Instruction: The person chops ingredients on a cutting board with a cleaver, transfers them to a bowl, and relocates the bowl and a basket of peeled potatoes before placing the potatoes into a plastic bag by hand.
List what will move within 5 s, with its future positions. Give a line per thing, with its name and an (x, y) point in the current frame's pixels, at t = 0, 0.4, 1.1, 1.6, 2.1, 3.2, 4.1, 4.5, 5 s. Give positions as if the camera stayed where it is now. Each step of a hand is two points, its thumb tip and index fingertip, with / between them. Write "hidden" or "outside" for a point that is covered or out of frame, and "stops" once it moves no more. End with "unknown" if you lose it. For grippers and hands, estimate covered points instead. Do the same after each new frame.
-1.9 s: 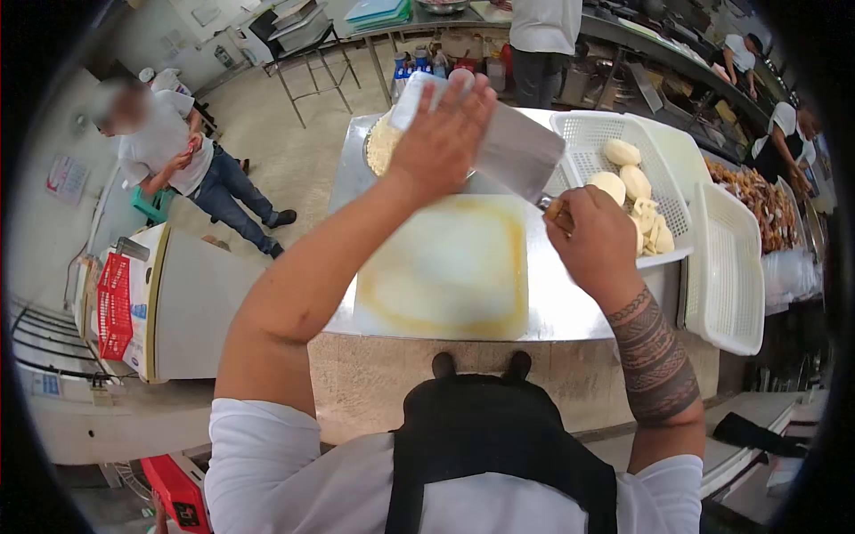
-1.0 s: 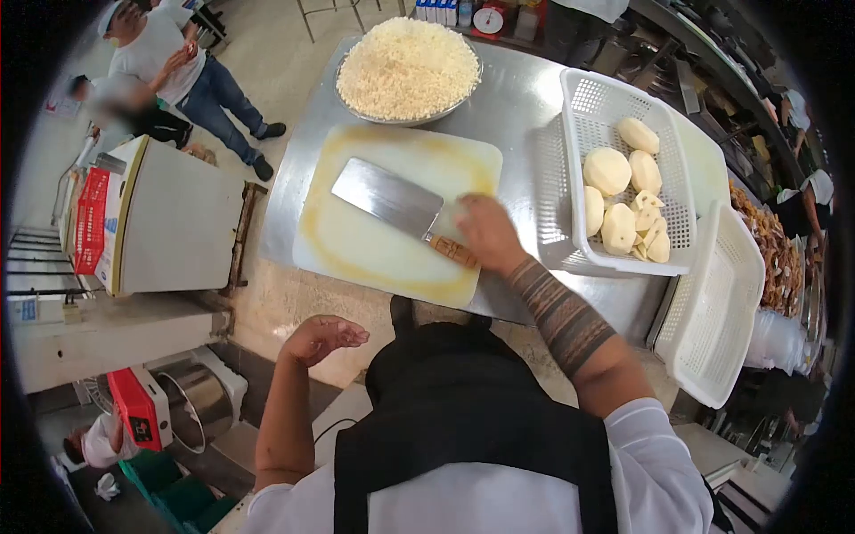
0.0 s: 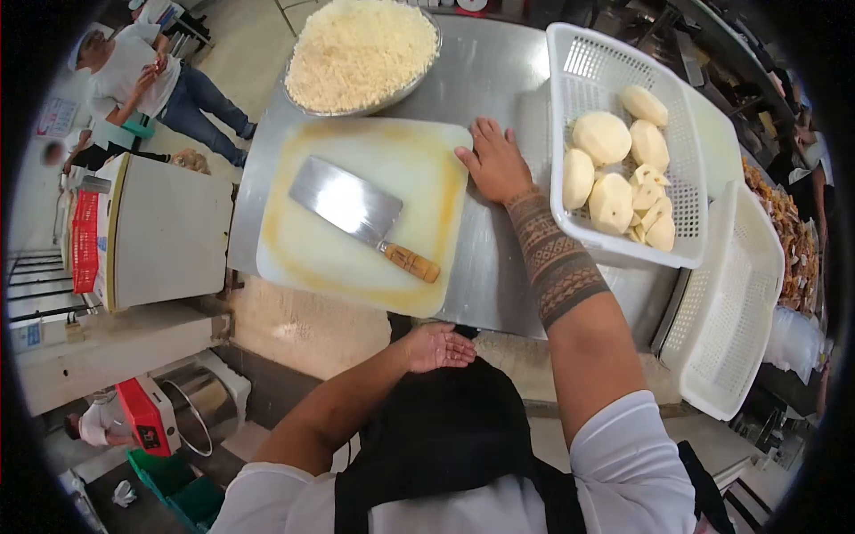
left hand: (451, 326)/(471, 344) (463, 320)/(489, 332) (408, 303)/(406, 320) (351, 26)/outside (260, 243)/(252, 220) (278, 163)/(287, 141) (384, 385)/(365, 349) (401, 403)/(403, 379) (421, 349)/(417, 339)
right hand: (460, 155)/(478, 122) (450, 391)/(448, 350) (481, 350)/(477, 326) (475, 378)/(464, 360) (438, 297)/(443, 277) (404, 268)/(409, 221) (510, 381)/(498, 348) (564, 431)/(556, 411) (566, 385)/(570, 363)

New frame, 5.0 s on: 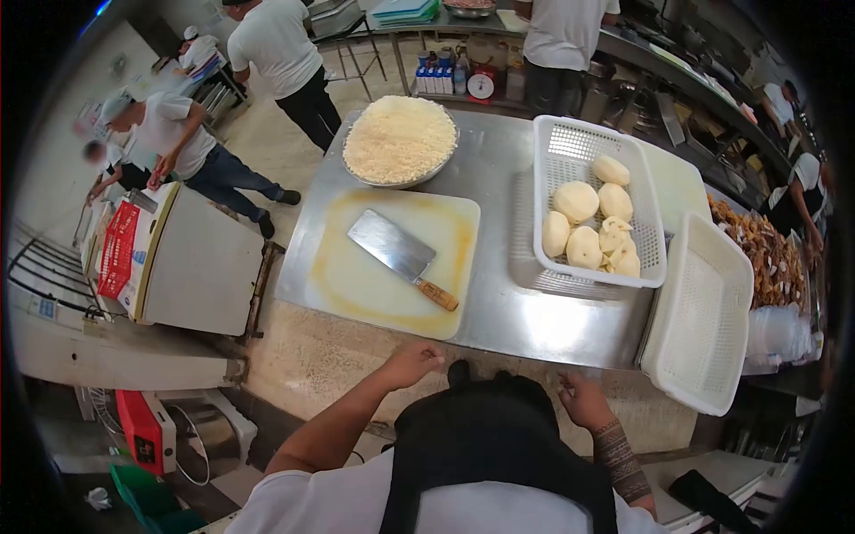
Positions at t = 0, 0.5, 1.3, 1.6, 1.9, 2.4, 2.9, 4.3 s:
left hand: (442, 362)/(438, 358) (436, 343)/(437, 347) (408, 317)/(406, 347) (338, 330)/(342, 356) (230, 351)/(239, 369) (153, 363)/(161, 374) (162, 408)/(167, 413) (130, 385)/(131, 389)
right hand: (560, 390)/(562, 374) (535, 335)/(531, 341) (472, 285)/(467, 301) (377, 317)/(379, 328) (256, 345)/(255, 349) (165, 349)/(158, 339) (167, 333)/(163, 327) (107, 281)/(105, 271)

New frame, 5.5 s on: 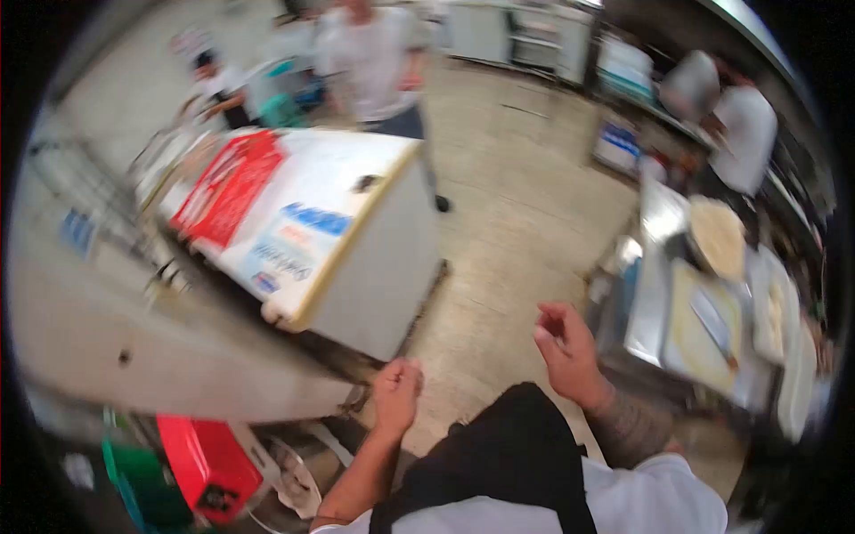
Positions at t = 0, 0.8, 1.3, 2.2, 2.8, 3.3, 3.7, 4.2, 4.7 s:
metal bowl of diced potatoes: (716, 238) (716, 238) (703, 243) (707, 228) (568, 271) (396, 304) (329, 282) (303, 253) (290, 229)
left hand: (414, 361)/(414, 382) (663, 218)/(662, 228) (670, 208)/(665, 216) (674, 198)/(669, 210) (474, 279)/(478, 298) (298, 346)/(316, 354) (261, 329)/(275, 333) (246, 296)/(258, 301) (239, 267)/(250, 277)
right hand: (537, 334)/(540, 310) (746, 283)/(740, 286) (735, 255)/(727, 261) (737, 229)/(728, 234) (629, 220)/(615, 230) (461, 213)/(453, 229) (383, 199)/(381, 219) (351, 186)/(350, 203) (333, 169)/(332, 184)

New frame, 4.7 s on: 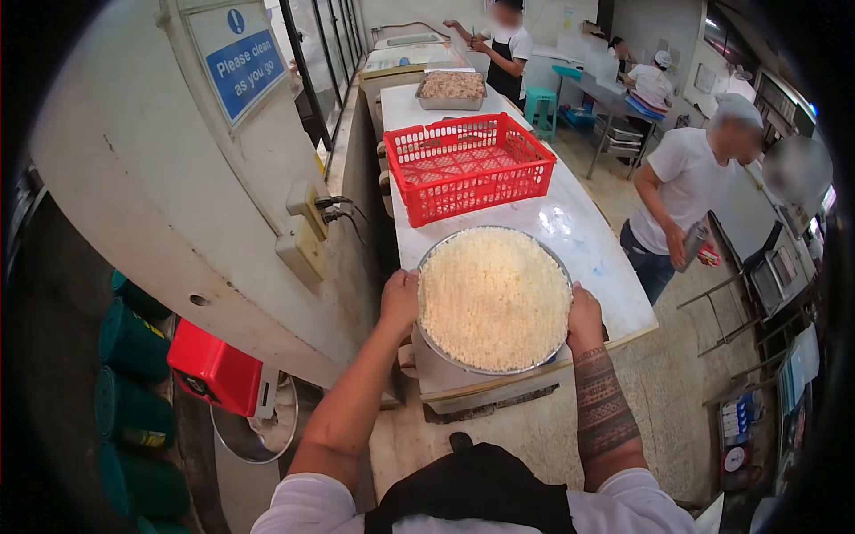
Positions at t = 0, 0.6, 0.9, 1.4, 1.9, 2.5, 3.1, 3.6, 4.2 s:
metal bowl of diced potatoes: (493, 299) (490, 250) (492, 248) (492, 237) stops
left hand: (414, 271)/(415, 287) (416, 226)/(418, 237) (414, 226)/(421, 231) (430, 428)/(405, 429) (482, 512)/(462, 508) outside outside outside outside
right hand: (576, 284)/(562, 292) (561, 236)/(552, 245) (581, 233)/(563, 250) (502, 478)/(523, 459) outside outside outside outside unknown

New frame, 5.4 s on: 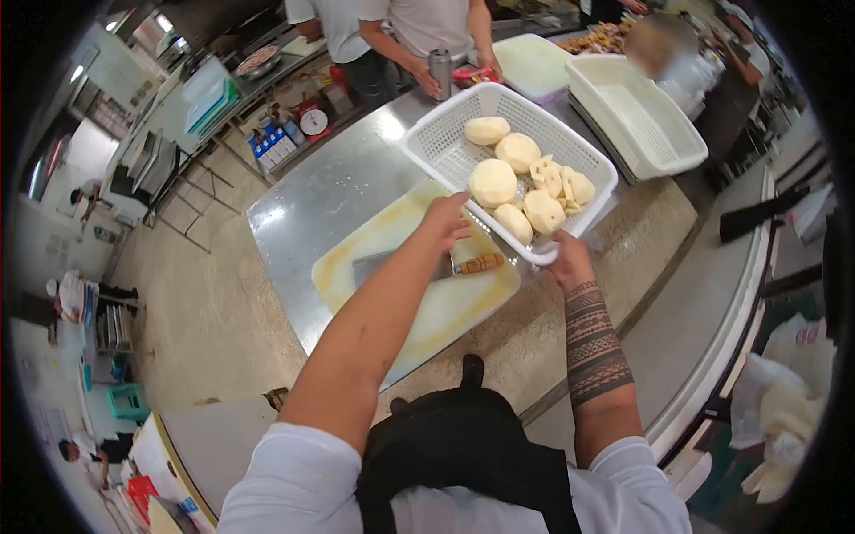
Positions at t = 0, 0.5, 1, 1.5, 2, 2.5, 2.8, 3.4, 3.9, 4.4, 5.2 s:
white basket of peeled potatoes: (509, 171) (512, 161) (325, 300) (199, 425) (152, 423) (133, 421) (128, 422) (129, 427) (129, 432) (133, 435) (133, 441)
left hand: (470, 193)/(461, 200) (472, 199)/(436, 183) (212, 377)/(209, 343) (191, 497)/(184, 483) (163, 480)/(163, 480) (144, 469)/(148, 473) (140, 465)/(141, 469) (138, 443)/(144, 462) (138, 443)/(146, 465) (139, 439)/(148, 464) (142, 432)/(153, 461)
right hand: (552, 229)/(547, 230) (562, 249)/(562, 231) (422, 398)/(414, 341) (220, 435)/(211, 407) (147, 377)/(146, 375) (121, 364)/(124, 369) (115, 369)/(118, 375) (112, 387)/(116, 398) (110, 398)/(115, 407) (115, 392)/(119, 397) (114, 408)/(107, 406)

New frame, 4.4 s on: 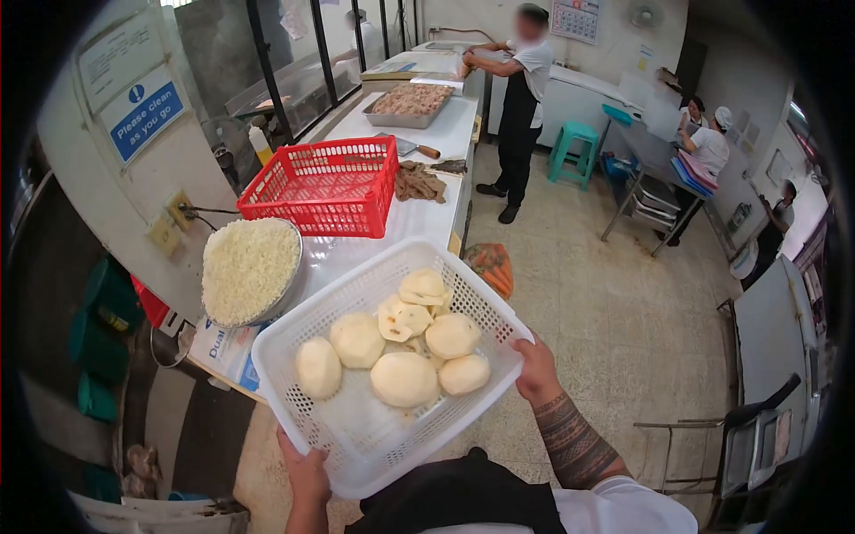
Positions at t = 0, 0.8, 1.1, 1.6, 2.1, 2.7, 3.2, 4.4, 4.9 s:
metal bowl of diced potatoes: (251, 271) (251, 271) (251, 271) (251, 271) (251, 271) (251, 271) (253, 288) (250, 342) (248, 346)
white basket of peeled potatoes: (389, 364) (378, 351) (378, 348) (377, 344) (381, 332) (389, 307) (392, 308) (398, 286) (398, 286)
left hand: (321, 454)/(288, 413) (342, 451)/(300, 416) (343, 448)/(302, 414) (345, 445)/(305, 411) (363, 422)/(332, 405) (227, 355)/(226, 354) (224, 340)/(227, 334) (220, 393)/(219, 392) (275, 447)/(275, 459)
right hand: (513, 343)/(507, 326) (490, 303)/(510, 274) (490, 301)/(509, 273) (485, 295)/(501, 272) (457, 345)/(490, 306) (480, 313)/(493, 270) (483, 308)/(488, 271) (504, 314)/(496, 302) (436, 475)/(433, 467)

